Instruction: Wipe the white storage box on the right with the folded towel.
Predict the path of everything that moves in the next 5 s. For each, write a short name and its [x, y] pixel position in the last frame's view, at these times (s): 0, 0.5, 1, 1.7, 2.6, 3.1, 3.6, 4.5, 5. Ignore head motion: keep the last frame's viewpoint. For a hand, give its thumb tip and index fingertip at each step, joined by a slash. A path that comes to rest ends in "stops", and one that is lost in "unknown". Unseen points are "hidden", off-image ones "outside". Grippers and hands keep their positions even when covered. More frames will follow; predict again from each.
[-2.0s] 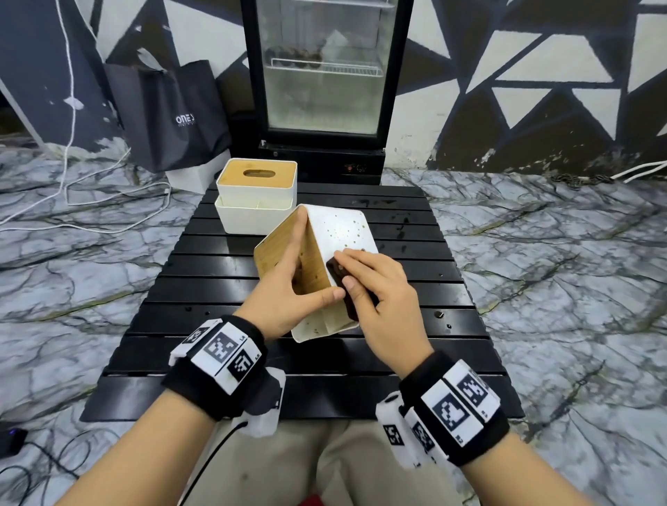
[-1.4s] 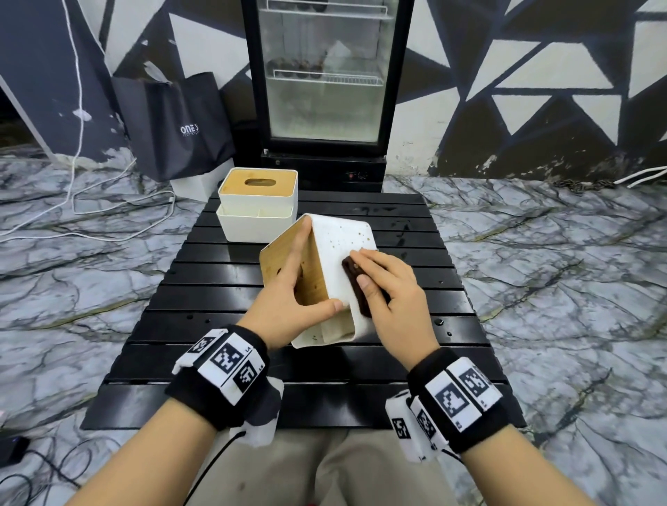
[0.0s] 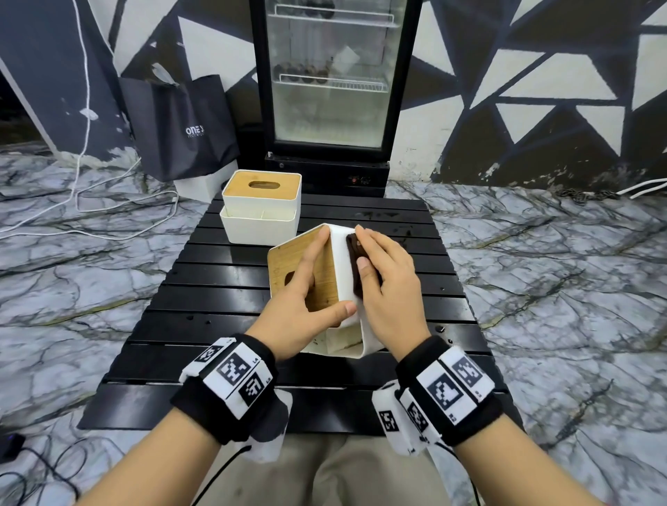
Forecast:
folded dark brown towel: [356, 261] [346, 260] [349, 252] [365, 298] [348, 279] [348, 263] [351, 257] [369, 297] [358, 295]
left hand: [356, 304]/[325, 224] [362, 298]/[328, 218] [362, 294]/[331, 215] [348, 287]/[317, 217] [356, 287]/[322, 212] [360, 293]/[324, 215] [364, 294]/[332, 216] [337, 284]/[307, 217] [350, 292]/[315, 217]
right hand: [365, 259]/[357, 227] [355, 254]/[345, 223] [356, 246]/[346, 216] [376, 298]/[366, 267] [357, 276]/[344, 246] [357, 259]/[345, 231] [360, 253]/[351, 223] [378, 295]/[366, 265] [368, 294]/[358, 259]

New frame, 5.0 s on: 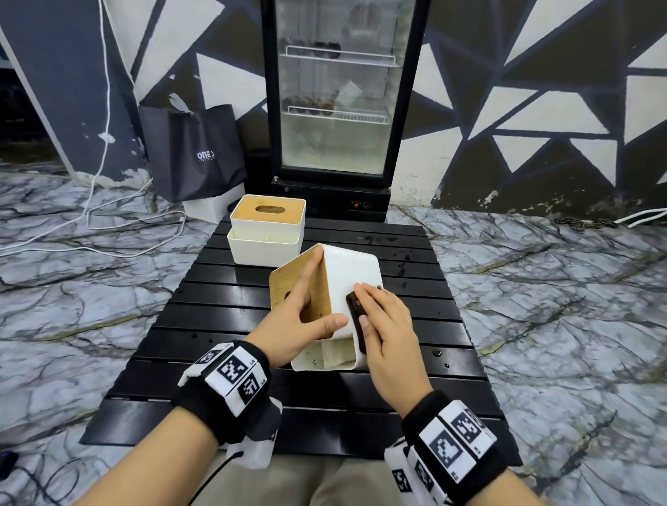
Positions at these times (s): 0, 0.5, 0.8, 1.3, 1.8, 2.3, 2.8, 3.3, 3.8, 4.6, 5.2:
white storage box with wooden lid: [328, 306] [336, 316] [339, 324] [347, 324] [346, 318] [337, 304] [339, 303] [334, 302] [332, 302] [333, 303] [346, 301]
folded dark brown towel: [356, 317] [349, 283] [373, 284] [391, 303] [384, 325] [383, 327] [370, 326] [361, 318] [359, 313] [366, 323] [369, 294]
left hand: [349, 314]/[317, 243] [354, 335]/[333, 253] [342, 344]/[330, 260] [358, 334]/[331, 262] [344, 305]/[333, 266] [354, 334]/[329, 262] [349, 332]/[333, 265] [349, 327]/[329, 259] [354, 330]/[328, 261] [338, 311]/[311, 255] [347, 317]/[328, 257]
right hand: [365, 316]/[357, 283] [359, 276]/[345, 250] [380, 274]/[364, 252] [399, 298]/[384, 271] [393, 318]/[377, 290] [386, 319]/[376, 299] [376, 319]/[364, 297] [365, 310]/[353, 290] [365, 306]/[353, 286] [374, 317]/[360, 297] [377, 289]/[364, 269]

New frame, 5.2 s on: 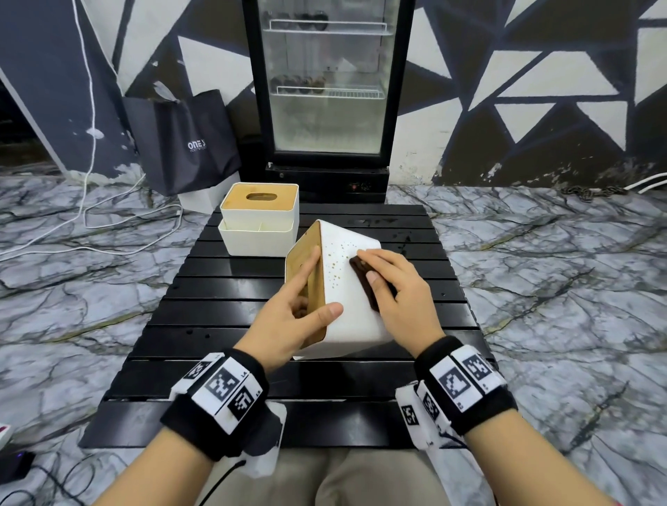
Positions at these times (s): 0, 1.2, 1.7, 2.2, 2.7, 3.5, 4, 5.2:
folded dark brown towel: [365, 281] [367, 259] [369, 278] [360, 290] [351, 279] [351, 252] [340, 262] [337, 294]
left hand: [340, 307]/[318, 244] [345, 310]/[328, 243] [352, 303]/[329, 241] [352, 309]/[334, 243] [351, 316]/[338, 249] [357, 315]/[340, 246] [353, 303]/[327, 242] [340, 295]/[319, 236]
right hand: [372, 275]/[359, 254] [376, 252]/[365, 230] [374, 273]/[364, 251] [366, 284]/[354, 261] [361, 269]/[349, 244] [355, 247]/[348, 223] [348, 255]/[339, 230] [347, 293]/[335, 263]

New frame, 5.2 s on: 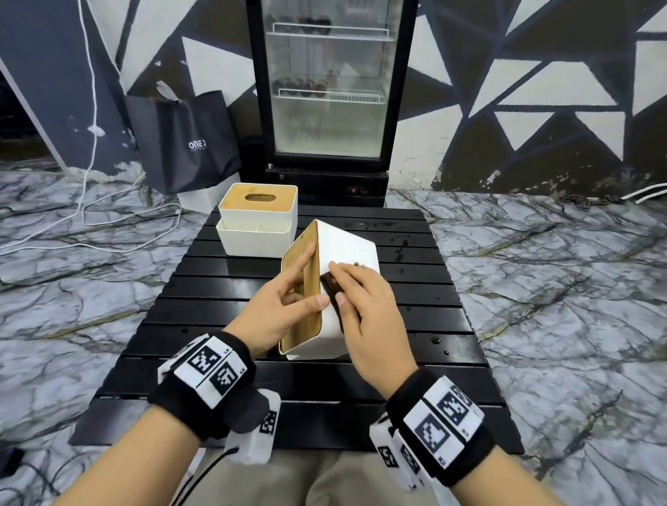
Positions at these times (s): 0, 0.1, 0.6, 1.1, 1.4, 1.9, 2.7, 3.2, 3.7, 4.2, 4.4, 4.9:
white storage box with wooden lid: [329, 291] [329, 291] [332, 292] [334, 293] [335, 292] [336, 303] [304, 305] [338, 326] [338, 325] [340, 326] stops
folded dark brown towel: [332, 295] [336, 305] [342, 304] [335, 288] [362, 271] [358, 254] [334, 282] [384, 280] [380, 294] [378, 291] [363, 280] [371, 303]
left hand: [335, 296]/[316, 237] [336, 300]/[314, 239] [330, 309]/[319, 243] [331, 313]/[324, 247] [327, 316]/[320, 249] [310, 326]/[322, 261] [329, 324]/[288, 223] [327, 367]/[288, 263] [329, 350]/[299, 270] [331, 353]/[301, 272] [334, 352]/[301, 272] [327, 333]/[309, 289]
right hand: [342, 294]/[331, 264] [351, 299]/[339, 271] [351, 302]/[341, 272] [347, 286]/[337, 256] [369, 265]/[362, 239] [363, 242]/[345, 222] [342, 267]/[324, 246] [392, 265]/[378, 251] [385, 283]/[372, 265] [385, 283]/[371, 265] [371, 276]/[360, 262] [378, 297]/[362, 282]

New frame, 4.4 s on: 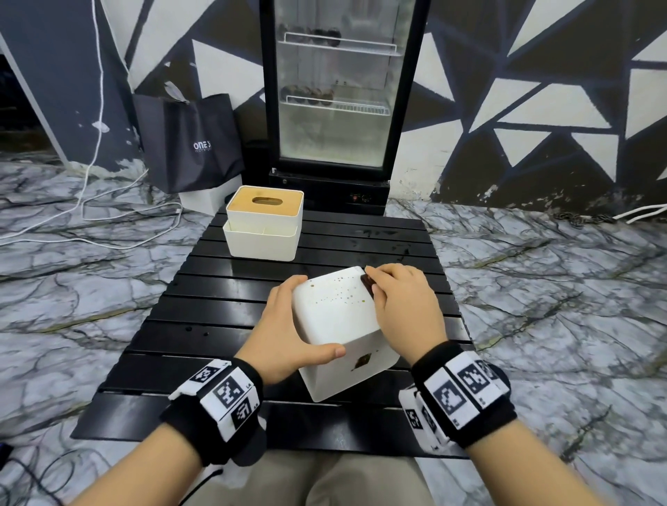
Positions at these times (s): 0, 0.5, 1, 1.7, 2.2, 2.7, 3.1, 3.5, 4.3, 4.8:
folded dark brown towel: [369, 286] [378, 308] [388, 307] [373, 319] [373, 327] [356, 321] [348, 324] [353, 326] [363, 294] [343, 334]
left hand: [342, 353]/[310, 276] [336, 335]/[318, 292] [335, 327]/[334, 280] [355, 348]/[347, 282] [366, 352]/[356, 283] [361, 351]/[353, 282] [354, 346]/[346, 281] [344, 331]/[344, 281] [340, 330]/[344, 283] [336, 326]/[340, 280]
right hand: [378, 283]/[367, 268] [385, 302]/[369, 288] [391, 299]/[375, 282] [378, 311]/[365, 287] [381, 321]/[367, 295] [361, 318]/[350, 296] [357, 320]/[340, 297] [362, 319]/[347, 297] [369, 287]/[357, 265] [351, 328]/[336, 301]

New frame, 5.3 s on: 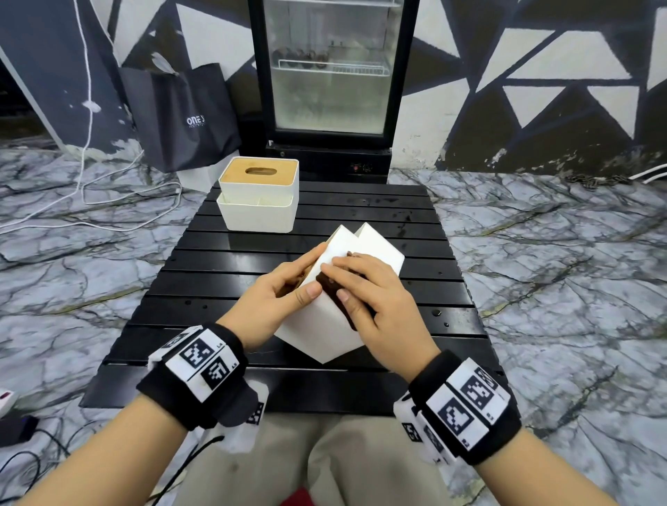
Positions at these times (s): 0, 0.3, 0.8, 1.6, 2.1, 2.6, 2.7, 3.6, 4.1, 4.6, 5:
white storage box with wooden lid: [337, 292] [325, 291] [309, 285] [331, 285] [332, 290] [319, 319] [322, 317] [330, 314] [329, 313] [326, 305] [324, 304]
folded dark brown towel: [336, 295] [352, 259] [349, 236] [372, 234] [353, 246] [340, 262] [359, 257] [379, 277] [377, 282] [361, 275] [344, 270]
left hand: [324, 288]/[327, 244] [307, 283]/[315, 244] [279, 272]/[287, 237] [349, 290]/[330, 230] [316, 328]/[303, 242] [326, 322]/[298, 248] [326, 325]/[300, 259] [311, 328]/[299, 272] [315, 327]/[301, 269] [322, 318]/[304, 262] [321, 317]/[303, 263]
right hand: [346, 284]/[329, 261] [357, 250]/[343, 233] [355, 225]/[341, 213] [379, 218]/[366, 200] [357, 229]/[338, 209] [344, 244]/[326, 223] [361, 241]/[344, 220] [381, 264]/[369, 245] [381, 272]/[367, 252] [368, 267]/[355, 250] [353, 268]/[342, 252]

